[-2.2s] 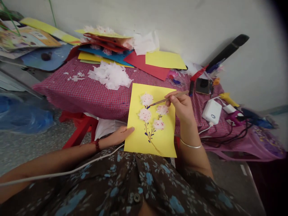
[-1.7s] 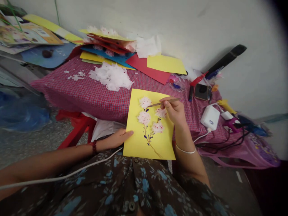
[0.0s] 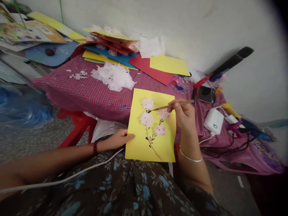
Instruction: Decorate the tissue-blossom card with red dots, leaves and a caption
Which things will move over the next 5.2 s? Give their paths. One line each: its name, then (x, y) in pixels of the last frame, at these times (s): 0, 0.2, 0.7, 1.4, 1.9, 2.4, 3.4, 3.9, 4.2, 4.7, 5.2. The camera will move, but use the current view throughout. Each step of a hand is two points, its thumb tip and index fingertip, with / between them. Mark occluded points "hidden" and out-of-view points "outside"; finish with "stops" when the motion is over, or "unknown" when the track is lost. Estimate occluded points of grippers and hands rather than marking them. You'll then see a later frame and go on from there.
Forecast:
yellow card with tissue blossoms: (152, 125) (152, 124) (152, 125) (152, 125) (152, 125) (150, 125) (151, 126) (152, 127) (153, 122) (167, 73) (168, 69)
thin wooden stick: (172, 106) (168, 106) (167, 106) (171, 104) (158, 97) (154, 96) (161, 92) (178, 84) (187, 83) hidden hidden
left hand: (137, 137)/(139, 140) (137, 137)/(139, 139) (135, 132)/(139, 139) (136, 131)/(138, 139) (137, 138)/(139, 140) (136, 137)/(140, 140) (137, 139)/(139, 140) (137, 120)/(138, 122) (146, 116)/(147, 116) (154, 61)/(156, 61) (149, 72)/(150, 73)
right hand: (174, 102)/(169, 105) (170, 103)/(165, 105) (169, 103)/(164, 105) (171, 103)/(166, 103) (157, 95)/(153, 99) (152, 94)/(151, 99) (163, 88)/(161, 93) (182, 79)/(178, 83) (194, 79)/(186, 82) (203, 80)/(195, 78) (206, 71)/(207, 65)

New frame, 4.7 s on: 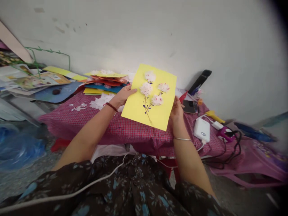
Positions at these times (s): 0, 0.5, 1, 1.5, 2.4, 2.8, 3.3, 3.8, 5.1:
yellow card with tissue blossoms: (150, 97) (151, 94) (150, 110) (143, 97) (142, 97) (142, 98) (142, 98) (141, 98) (141, 104)
thin wooden stick: hidden hidden hidden (180, 95) (159, 102) (160, 103) (160, 102) (160, 102) (175, 99)
left hand: (139, 91)/(140, 90) (137, 97)/(139, 98) (138, 101)/(141, 103) (131, 95)/(132, 91) (130, 94)/(132, 90) (130, 95)/(132, 90) (130, 95)/(133, 90) (131, 95)/(133, 91) (131, 97)/(133, 94)
right hand: (179, 98)/(173, 97) (178, 92)/(178, 88) (171, 95)/(166, 96) (187, 95)/(183, 97) (163, 98)/(159, 102) (161, 98)/(158, 103) (168, 95)/(164, 100) (165, 96)/(162, 101) (177, 94)/(172, 98)

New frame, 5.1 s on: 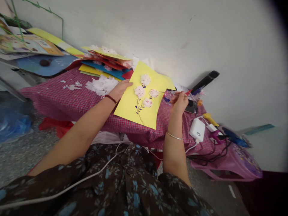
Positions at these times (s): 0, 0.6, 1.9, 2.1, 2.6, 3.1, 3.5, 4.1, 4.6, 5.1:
thin wooden stick: (181, 95) (169, 95) (164, 99) (164, 98) (156, 99) (167, 97) (163, 98) (158, 84) (156, 88) (172, 85)
right hand: (184, 90)/(177, 94) (176, 89)/(170, 95) (171, 90)/(165, 98) (167, 91)/(163, 98) (163, 93)/(159, 98) (175, 90)/(170, 96) (168, 90)/(164, 97) (164, 80)/(159, 84) (162, 84)/(158, 88) (180, 88)/(177, 88)

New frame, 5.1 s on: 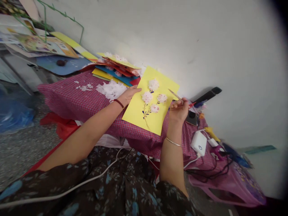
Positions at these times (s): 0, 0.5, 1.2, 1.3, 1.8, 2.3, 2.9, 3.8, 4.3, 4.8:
yellow card with tissue blossoms: (151, 100) (153, 98) (161, 96) (162, 96) (158, 89) (158, 91) (130, 44) (125, 103) (134, 109) (152, 116)
thin wooden stick: (178, 97) hidden hidden hidden hidden hidden (181, 113) (187, 123) (183, 124) (180, 124)
left hand: (143, 91)/(146, 88) (142, 89)/(145, 86) (145, 88)/(150, 94) (146, 91)/(150, 95) (146, 91)/(147, 90) (148, 99)/(148, 96) (121, 70)/(124, 62) (113, 111)/(115, 111) (123, 114)/(125, 112) (145, 117)/(147, 115)
right hand: (186, 101)/(183, 101) (177, 100)/(174, 100) (180, 102)/(178, 103) (182, 102)/(179, 103) (173, 102)/(171, 102) (173, 102)/(172, 102) (184, 114)/(182, 112) (182, 127)/(181, 123) (184, 121)/(183, 123) (181, 118)/(184, 116)

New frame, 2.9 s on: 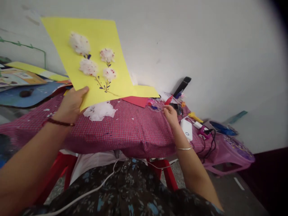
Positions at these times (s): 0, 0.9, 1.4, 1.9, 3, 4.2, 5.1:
yellow card with tissue blossoms: (92, 61) (107, 115) (118, 119) (137, 120) (134, 123) stops
thin wooden stick: (161, 109) (169, 116) (167, 118) stops
black marker with blue ends: (167, 111) (167, 111) (167, 111) (167, 109) (139, 134) (140, 151) (145, 163)
black marker cap: hidden hidden hidden hidden (128, 138) (123, 161) (106, 172)
left hand: (90, 87)/(92, 79) (95, 128)/(97, 127) (106, 128)/(109, 125) (129, 123)/(131, 121) (116, 150)/(120, 143) (123, 167)/(118, 171) (107, 176)/(97, 184)
right hand: (165, 109)/(163, 107) (168, 120)/(166, 117) (168, 115)/(168, 117) (166, 113)/(167, 110) (143, 129)/(141, 130) (131, 157)/(130, 154) (139, 158)/(140, 164)

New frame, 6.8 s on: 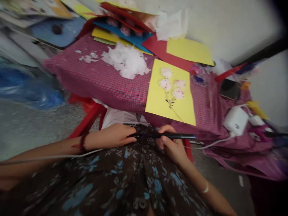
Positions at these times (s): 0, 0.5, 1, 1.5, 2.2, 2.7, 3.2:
black marker with blue ends: (172, 136) (185, 132) (170, 135) (161, 135) (193, 148) (224, 131) (276, 102)
black marker cap: (136, 135) (136, 134) (137, 134) (141, 136) (174, 160) (199, 124) hidden
left hand: (138, 139)/(132, 140) (136, 140)/(131, 141) (136, 138)/(134, 139) (140, 142)/(133, 141) (186, 189)/(156, 150) (173, 123)/(157, 126) (174, 129)/(159, 131)
right hand: (161, 137)/(160, 133) (183, 129)/(176, 128) (162, 134)/(161, 132) (157, 134)/(155, 132) (200, 143)/(185, 140) (228, 131)/(216, 125) (265, 99)/(266, 96)

